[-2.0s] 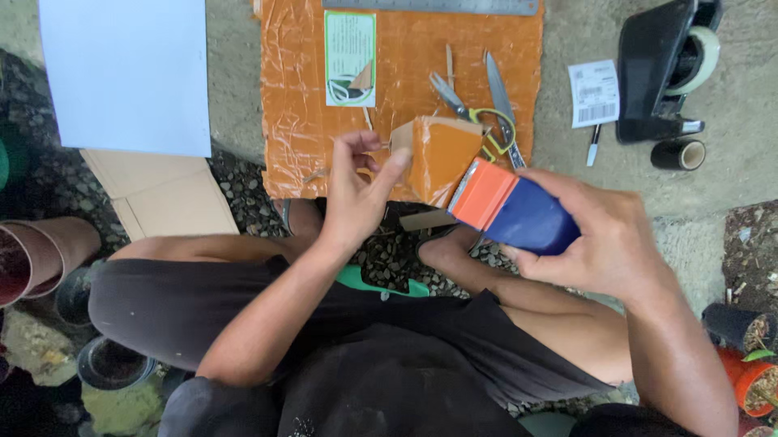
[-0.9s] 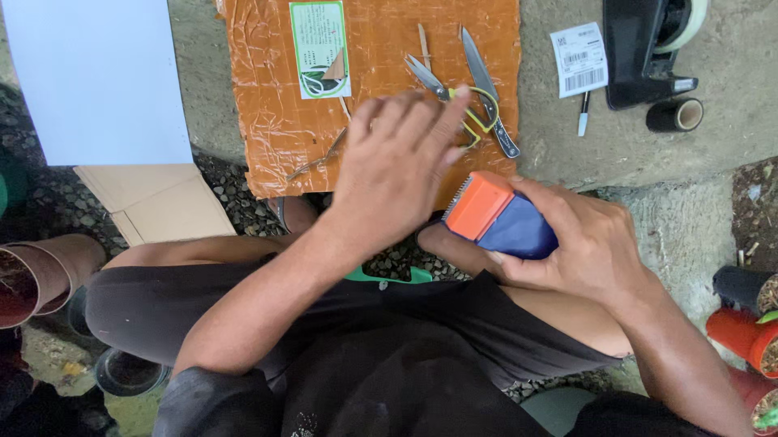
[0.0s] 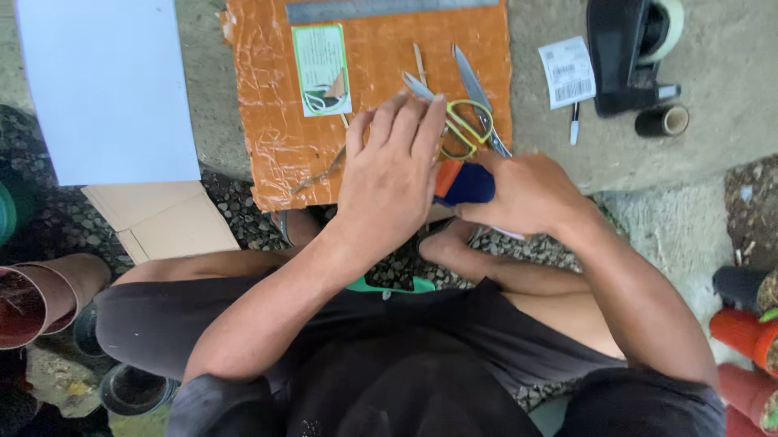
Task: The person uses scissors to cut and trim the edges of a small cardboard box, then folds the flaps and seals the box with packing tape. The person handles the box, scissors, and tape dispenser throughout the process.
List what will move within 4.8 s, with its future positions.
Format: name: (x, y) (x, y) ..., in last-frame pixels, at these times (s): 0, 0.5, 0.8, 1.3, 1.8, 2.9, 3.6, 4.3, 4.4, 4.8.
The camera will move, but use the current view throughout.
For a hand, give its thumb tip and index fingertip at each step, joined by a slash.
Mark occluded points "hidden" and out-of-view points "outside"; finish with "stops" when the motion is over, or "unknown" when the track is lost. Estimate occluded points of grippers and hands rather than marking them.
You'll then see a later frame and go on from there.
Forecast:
small triangular cardboard box with brown tape: (420, 161) (411, 153) (411, 153) (411, 153) (411, 153) (409, 153) (414, 154) (420, 159) (422, 160) (414, 145)
orange and blue handheld tape dispenser: (468, 185) (517, 212) (536, 244) (496, 306) (482, 280) (511, 139) (510, 143) (524, 153) (515, 158) (502, 134)
left hand: (431, 160)/(435, 94) (460, 223)/(432, 82) (414, 245)/(368, 162) (407, 295)/(449, 289) (419, 261)/(416, 263) (386, 132)/(383, 128) (423, 134)/(395, 75) (423, 136)/(401, 87) (423, 140)/(401, 90) (418, 120)/(397, 72)
right hand: (462, 217)/(474, 165) (507, 244)/(526, 192) (524, 271)/(553, 205) (500, 339)/(520, 266) (497, 319)/(508, 240) (526, 195)/(518, 108) (522, 197)/(513, 113) (525, 204)/(531, 123) (518, 209)/(530, 133) (501, 179)/(519, 136)

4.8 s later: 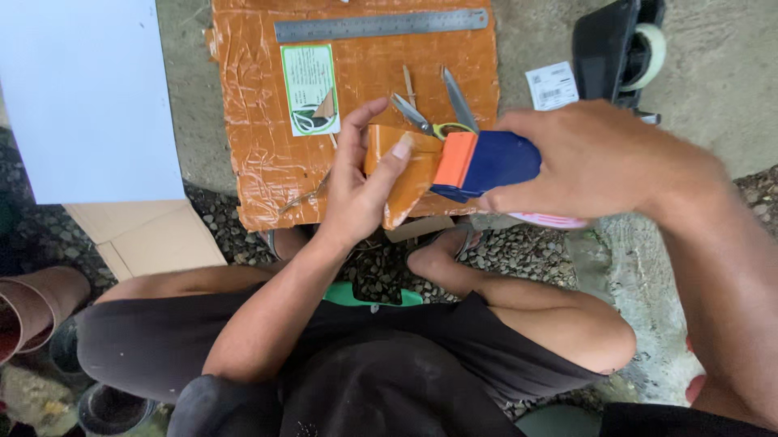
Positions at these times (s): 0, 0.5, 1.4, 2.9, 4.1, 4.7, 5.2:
small triangular cardboard box with brown tape: (402, 172) (406, 174) (390, 192) (400, 234) (393, 237) (398, 228) (399, 224)
orange and blue handheld tape dispenser: (489, 168) (506, 176) (510, 75) (490, 89) stops
left hand: (406, 148)/(386, 99) (423, 132)/(396, 74) (394, 164)/(374, 113) (329, 179)/(367, 135) (393, 236)/(382, 241) (406, 218)/(394, 227) (372, 184)/(396, 191)
right hand: (487, 209)/(505, 164) (491, 199)/(489, 154) (462, 88)/(495, 18) (508, 213)/(398, 181) (412, 241)/(425, 247) (411, 250)/(422, 243) (404, 233)/(412, 220)

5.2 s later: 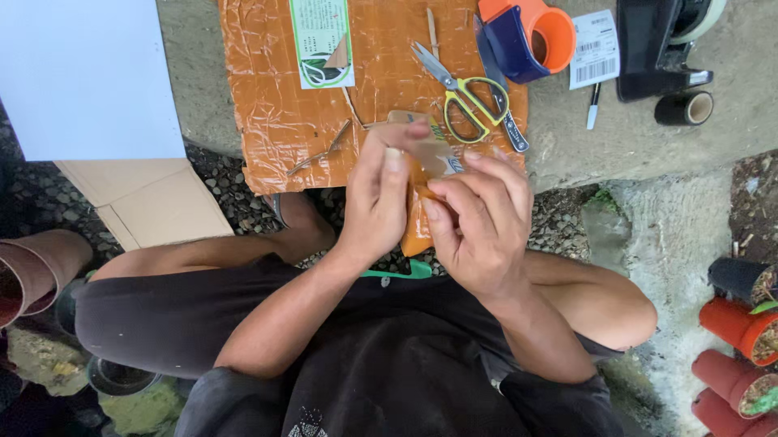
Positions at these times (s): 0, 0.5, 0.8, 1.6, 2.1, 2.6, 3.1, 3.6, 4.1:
small triangular cardboard box with brown tape: (421, 188) (420, 192) (427, 204) (424, 179) (400, 167) (406, 194) (411, 206) (415, 229) (440, 206)
left hand: (393, 143)/(417, 151) (433, 179)/(444, 175) (445, 160)/(452, 127) (477, 201)/(432, 88) (415, 152)/(374, 53) (426, 165)/(385, 92) (442, 181)/(396, 102) (436, 184)/(417, 110) (442, 233)/(411, 144)
right hand: (427, 198)/(438, 183) (438, 189)/(441, 180) (444, 187)/(445, 178) (416, 153)/(418, 119) (424, 104)/(413, 72) (416, 181)/(453, 118) (390, 232)/(455, 143) (395, 229)/(466, 155) (400, 244)/(488, 190)

